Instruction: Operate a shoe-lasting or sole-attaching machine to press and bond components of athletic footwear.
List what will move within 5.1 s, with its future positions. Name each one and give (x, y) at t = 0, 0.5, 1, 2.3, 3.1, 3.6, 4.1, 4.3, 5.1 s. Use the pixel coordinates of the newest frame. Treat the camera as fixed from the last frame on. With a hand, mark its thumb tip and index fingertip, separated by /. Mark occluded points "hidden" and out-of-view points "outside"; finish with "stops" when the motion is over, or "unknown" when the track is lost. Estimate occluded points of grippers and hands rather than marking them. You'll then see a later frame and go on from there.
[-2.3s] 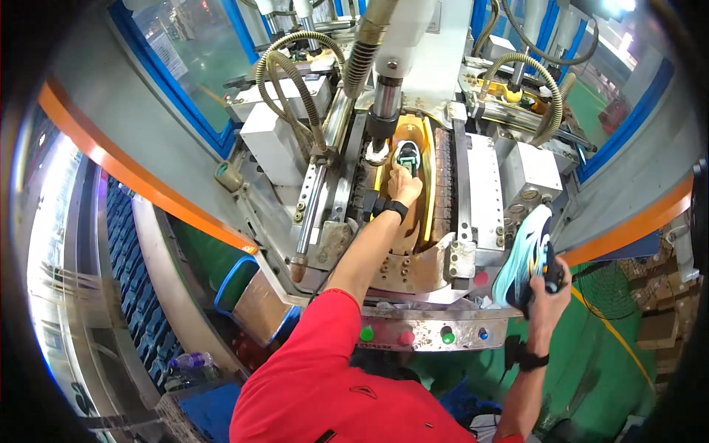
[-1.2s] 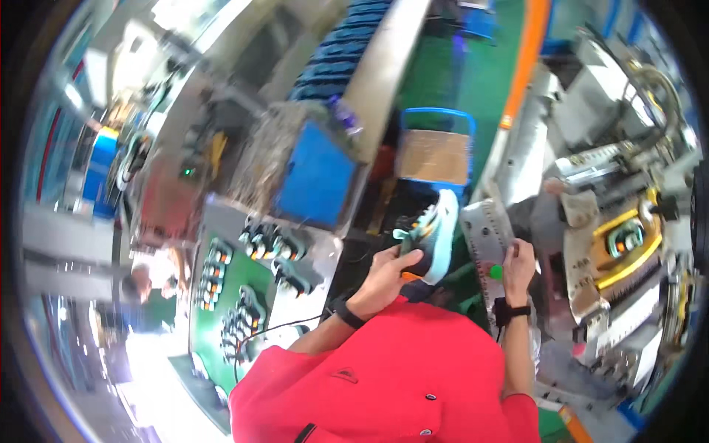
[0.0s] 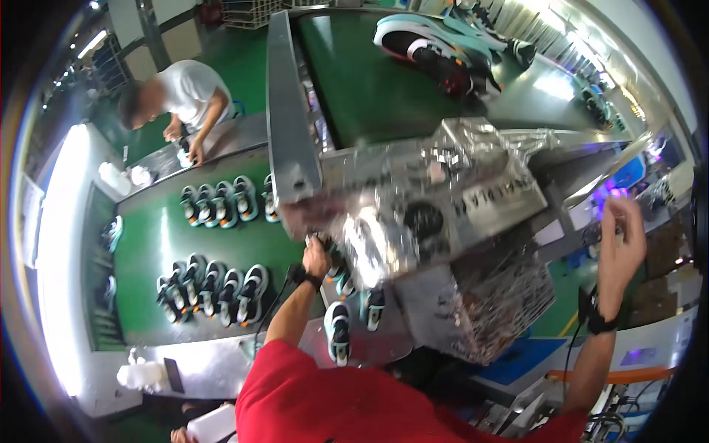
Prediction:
black and turquoise sneaker: (330, 255) hidden hidden hidden hidden hidden (337, 239) stops
black and turquoise sneaker: (432, 50) (431, 40) (658, 294) outside outside outside hidden hidden hidden
black and turquoise sneaker: hidden hidden hidden outside outside outside (448, 435) (346, 362) (324, 322)
left hand: (325, 250)/(321, 242) (334, 272)/(331, 266) (509, 347)/(530, 311) outside outside outside outside/(432, 421) (349, 379)/(329, 367) (337, 347)/(315, 326)
right hand: (609, 212)/(613, 201) (433, 56)/(446, 25) (672, 281)/(669, 249) outside outside outside (479, 430)/(482, 428) (516, 415)/(520, 412) (462, 32)/(453, 9)

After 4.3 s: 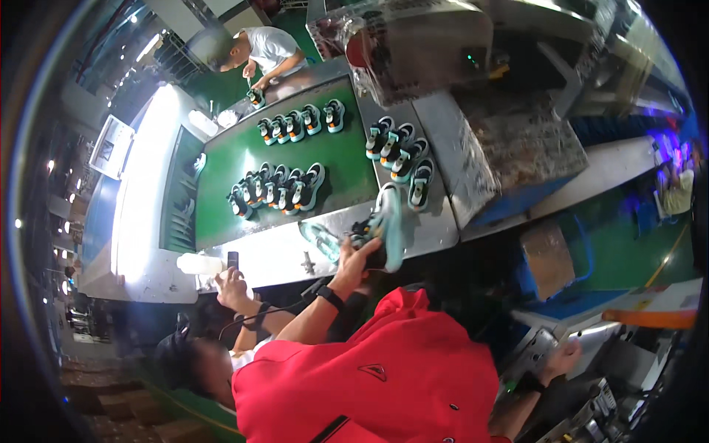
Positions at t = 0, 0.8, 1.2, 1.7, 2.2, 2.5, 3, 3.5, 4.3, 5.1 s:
black and turquoise sneaker: (379, 229) (370, 216) (365, 209) hidden hidden hidden hidden hidden hidden hidden
black and turquoise sneaker: hidden outside outside (565, 38) (599, 414) outside outside outside outside outside
black and turquoise sneaker: hidden hidden hidden hidden hidden outside outside outside (585, 384) (579, 395)
left hand: (379, 242)/(365, 239) (381, 239)/(363, 223) (373, 226)/(362, 211) (478, 111)/(526, 140) (584, 385)/(590, 383) outside outside/(554, 440) (557, 429)/(556, 426) (569, 339)/(568, 337) (560, 350)/(558, 349)
right hand: (568, 344)/(573, 342) outside outside (606, 27)/(602, 19) (559, 429)/(577, 421) outside outside outside (524, 382)/(527, 383) unknown

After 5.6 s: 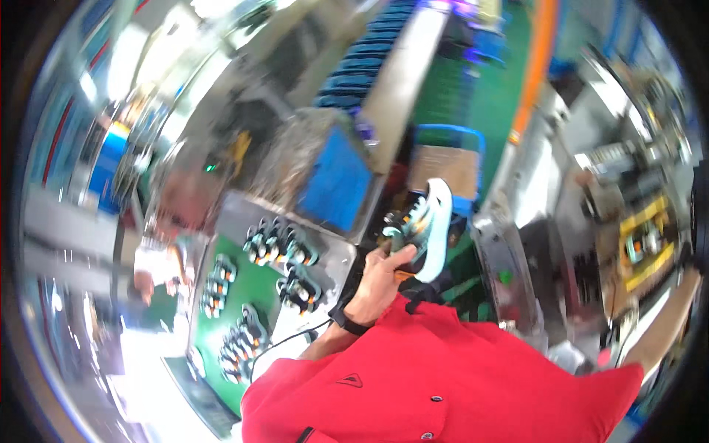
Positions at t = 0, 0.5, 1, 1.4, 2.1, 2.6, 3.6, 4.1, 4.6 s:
black and turquoise sneaker: (422, 233) (265, 272) (230, 257) (226, 255) (222, 264) stops
black and turquoise sneaker: hidden (147, 160) (147, 160) (150, 153) (125, 158) (345, 165) (631, 356) (626, 254) (645, 247)
black and turquoise sneaker: hidden hidden hidden hidden hidden (588, 247) (633, 248) (597, 200) (496, 193)
left hand: (413, 249)/(416, 239) (283, 281)/(288, 280) (239, 256)/(243, 260) (240, 257)/(234, 263) (256, 241)/(269, 236) (349, 165)/(399, 174) (619, 260)/(620, 245) (548, 213)/(549, 206) (457, 195)/(459, 194)

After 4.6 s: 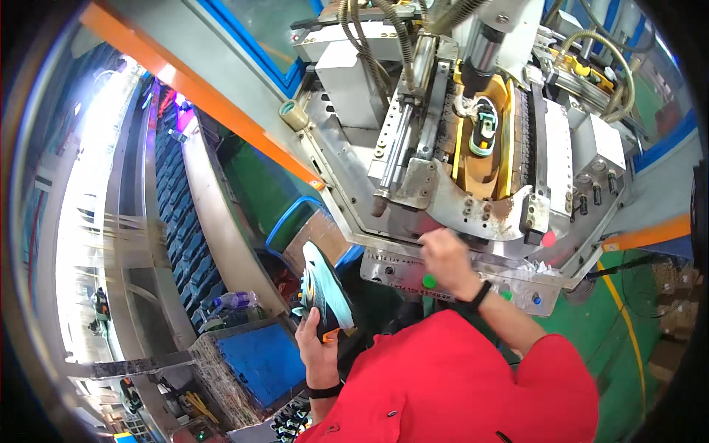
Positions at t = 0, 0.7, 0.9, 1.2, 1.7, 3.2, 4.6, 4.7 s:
black and turquoise sneaker: (325, 293) (345, 316) (351, 317) (342, 352) (341, 416) outside stops
black and turquoise sneaker: hidden hidden hidden hidden hidden outside (551, 226) (565, 223)
left hand: (314, 310)/(316, 303) (330, 328)/(335, 321) (335, 329)/(340, 321) (340, 358)/(342, 348) (350, 408)/(350, 399) (292, 432)/(292, 441) (468, 179)/(461, 169) (480, 157)/(465, 149)
right hand: (429, 245)/(429, 240) (528, 6)/outside outside (544, 24)/outside outside outside (547, 239)/(560, 211) (569, 237)/(582, 212)

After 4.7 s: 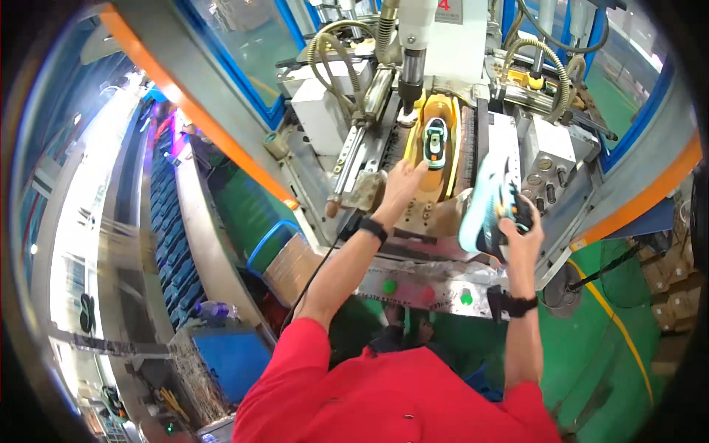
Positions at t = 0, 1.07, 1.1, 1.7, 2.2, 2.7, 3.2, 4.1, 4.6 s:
black and turquoise sneaker: (435, 143) (294, 231) (285, 239) (293, 358) outside outside outside outside hidden
black and turquoise sneaker: (494, 207) (439, 149) (437, 148) (408, 165) (408, 165) hidden hidden hidden hidden
black and turquoise sneaker: hidden hidden hidden hidden hidden hidden (134, 437) (121, 416) (118, 401)
left hand: (421, 168)/(411, 164) (292, 270)/(295, 258) (286, 277)/(289, 266) (314, 361)/(321, 353) (309, 440)/(311, 437) outside outside (272, 439)/(273, 439) (173, 412)/(145, 393)
right hand: (504, 222)/(517, 199) (438, 135)/(451, 131) (437, 134)/(450, 129) (379, 265)/(377, 264) (239, 410)/(229, 406) outside (136, 435)/(123, 433) (115, 424)/(105, 411) (139, 406)/(93, 387)

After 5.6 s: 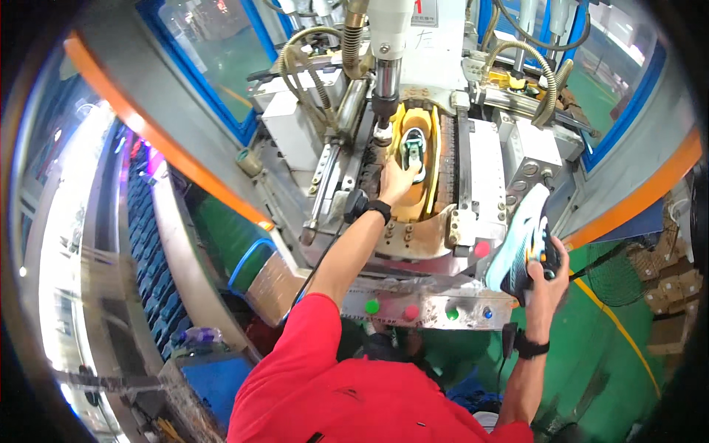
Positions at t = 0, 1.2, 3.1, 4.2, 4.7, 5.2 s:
black and turquoise sneaker: (413, 154) (271, 333) outside (277, 437) hidden hidden
black and turquoise sneaker: (525, 246) (385, 161) hidden hidden hidden hidden
black and turquoise sneaker: hidden hidden hidden hidden outside (252, 327)
left hand: (418, 166)/(396, 160) (273, 355)/(272, 344) outside (262, 423)/(258, 426) outside (246, 344)/(250, 312)
right hand: (534, 262)/(550, 237) (380, 197)/(378, 178) unknown

